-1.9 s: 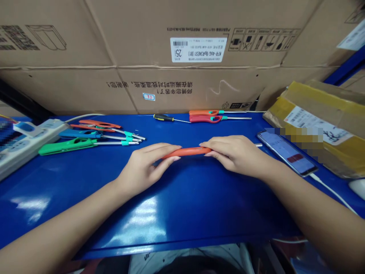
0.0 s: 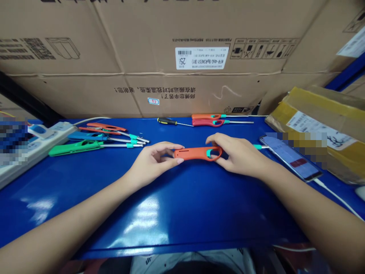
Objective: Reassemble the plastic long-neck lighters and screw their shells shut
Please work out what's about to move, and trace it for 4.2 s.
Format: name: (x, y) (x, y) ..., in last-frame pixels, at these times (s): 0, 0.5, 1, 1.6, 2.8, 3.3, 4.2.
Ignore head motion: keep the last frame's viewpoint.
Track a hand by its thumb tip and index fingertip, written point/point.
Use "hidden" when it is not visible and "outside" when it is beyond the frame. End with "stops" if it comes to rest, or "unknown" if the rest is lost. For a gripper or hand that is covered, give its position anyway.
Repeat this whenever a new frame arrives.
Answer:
orange long-neck lighter: (204, 154) (202, 159) (201, 165) stops
left hand: (185, 161)/(183, 149) (188, 166)/(189, 157) (190, 164)/(190, 165) (124, 139)/(132, 134) (140, 141)/(141, 134) (143, 137)/(144, 134) (143, 138)/(141, 140)
right hand: (214, 156)/(208, 145) (205, 158)/(206, 160) (199, 163)/(200, 166) (197, 166)/(194, 164) (199, 172)/(193, 165) (200, 169)/(191, 162) (200, 170)/(191, 162)

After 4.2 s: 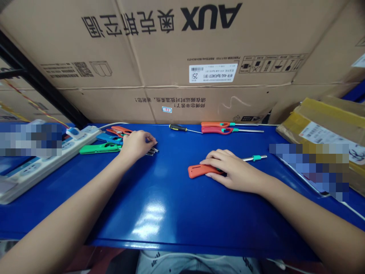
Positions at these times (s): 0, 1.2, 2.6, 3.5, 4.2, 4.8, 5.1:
orange long-neck lighter: (209, 168) (211, 166) (211, 166) (212, 167) (217, 179) stops
black and yellow screwdriver: (182, 129) (222, 129) (233, 144) (232, 142) (221, 152) (219, 154) (218, 155)
tiny metal screw: hidden (193, 162) (199, 179) (196, 160) (198, 179) stops
left hand: (156, 142)/(154, 144) (196, 163)/(193, 166) (200, 179)/(198, 181) (196, 176)/(197, 161) (205, 195)/(205, 180) stops
right hand: (208, 175)/(199, 166) (218, 121)/(214, 131) (232, 141)/(224, 148) (226, 140)/(221, 143) (217, 149)/(221, 145) (214, 154)/(218, 149) (214, 154)/(217, 150)

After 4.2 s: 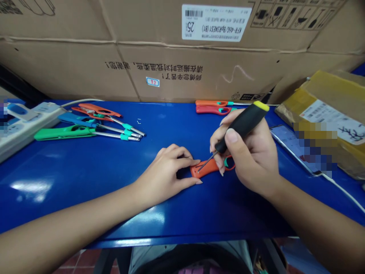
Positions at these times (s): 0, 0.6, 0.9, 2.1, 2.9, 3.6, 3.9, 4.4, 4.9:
black and yellow screwdriver: (233, 135) (229, 138) (228, 138) (224, 142) (222, 140) (223, 144) (228, 144) (235, 147) (227, 139)
right hand: (227, 130)/(229, 126) (220, 138)/(224, 131) (220, 138)/(222, 132) (215, 149)/(218, 139) (210, 156)/(231, 88) (227, 150)/(218, 120) (228, 148)/(219, 114) (225, 153)/(218, 119) (231, 140)/(221, 102)

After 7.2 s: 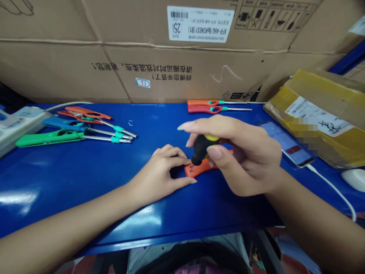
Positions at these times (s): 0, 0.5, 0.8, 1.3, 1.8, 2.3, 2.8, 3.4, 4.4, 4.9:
orange long-neck lighter: (206, 164) (202, 167) (200, 169) (208, 161) (209, 160) (212, 157) (206, 163) (213, 159) stops
right hand: (209, 150)/(184, 135) (196, 155)/(181, 137) (195, 158)/(185, 139) (201, 157)/(182, 137) (198, 160)/(179, 141) (190, 159)/(181, 128) (196, 149)/(177, 125) (183, 173)/(178, 145) (196, 161)/(180, 140) (197, 157)/(179, 125)

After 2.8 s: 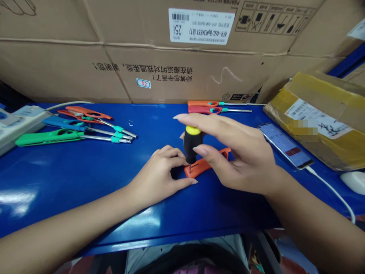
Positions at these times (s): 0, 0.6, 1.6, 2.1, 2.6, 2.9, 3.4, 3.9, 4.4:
orange long-neck lighter: (206, 164) (213, 160) (212, 164) (211, 162) (210, 161) (199, 150) (205, 123) (205, 104) (208, 103)
black and yellow screwdriver: (192, 146) (201, 154) (200, 151) (197, 144) (267, 117) (229, 126) (215, 124) (216, 102) (162, 115)
left hand: (196, 180)/(192, 170) (195, 179)/(191, 171) (195, 179)/(192, 171) (194, 178)/(190, 172) (190, 173)/(191, 162) (181, 156)/(182, 145) (172, 144)/(174, 138) (172, 148)/(161, 156) (175, 151)/(166, 159)
right hand: (196, 150)/(178, 126) (183, 174)/(178, 146) (196, 162)/(181, 141) (197, 157)/(179, 125) (273, 101)/(268, 62) (212, 134)/(210, 114) (208, 128)/(206, 119) (207, 106)/(206, 99) (162, 118)/(155, 112)

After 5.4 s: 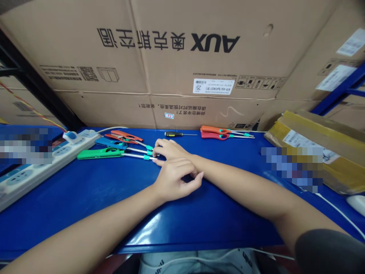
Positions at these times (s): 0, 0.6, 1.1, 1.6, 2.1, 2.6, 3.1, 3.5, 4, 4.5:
green long-neck lighter body: (106, 155) (158, 166) (205, 174) (204, 175) (215, 180) stops
green lighter shell half: (102, 153) (155, 164) (198, 170) (197, 172) (209, 177) (209, 178) (207, 179) (208, 178) (205, 165) (202, 165)
left hand: (201, 173)/(196, 181) (199, 175)/(196, 181) (200, 178)/(203, 163) (195, 180)/(199, 168) (194, 183)/(198, 173) (197, 184)/(200, 177) (196, 184)/(198, 178) (198, 184)/(201, 177) (196, 165)/(200, 162) (194, 161)/(195, 160)
right hand: (154, 162)/(155, 160) (219, 171)/(219, 171) (217, 186)/(215, 171) (222, 185)/(223, 177) (236, 184)/(240, 182) (224, 186)/(221, 176) (221, 187)/(221, 176) (223, 184)/(215, 173) (223, 160)/(215, 161) (218, 158)/(214, 162)

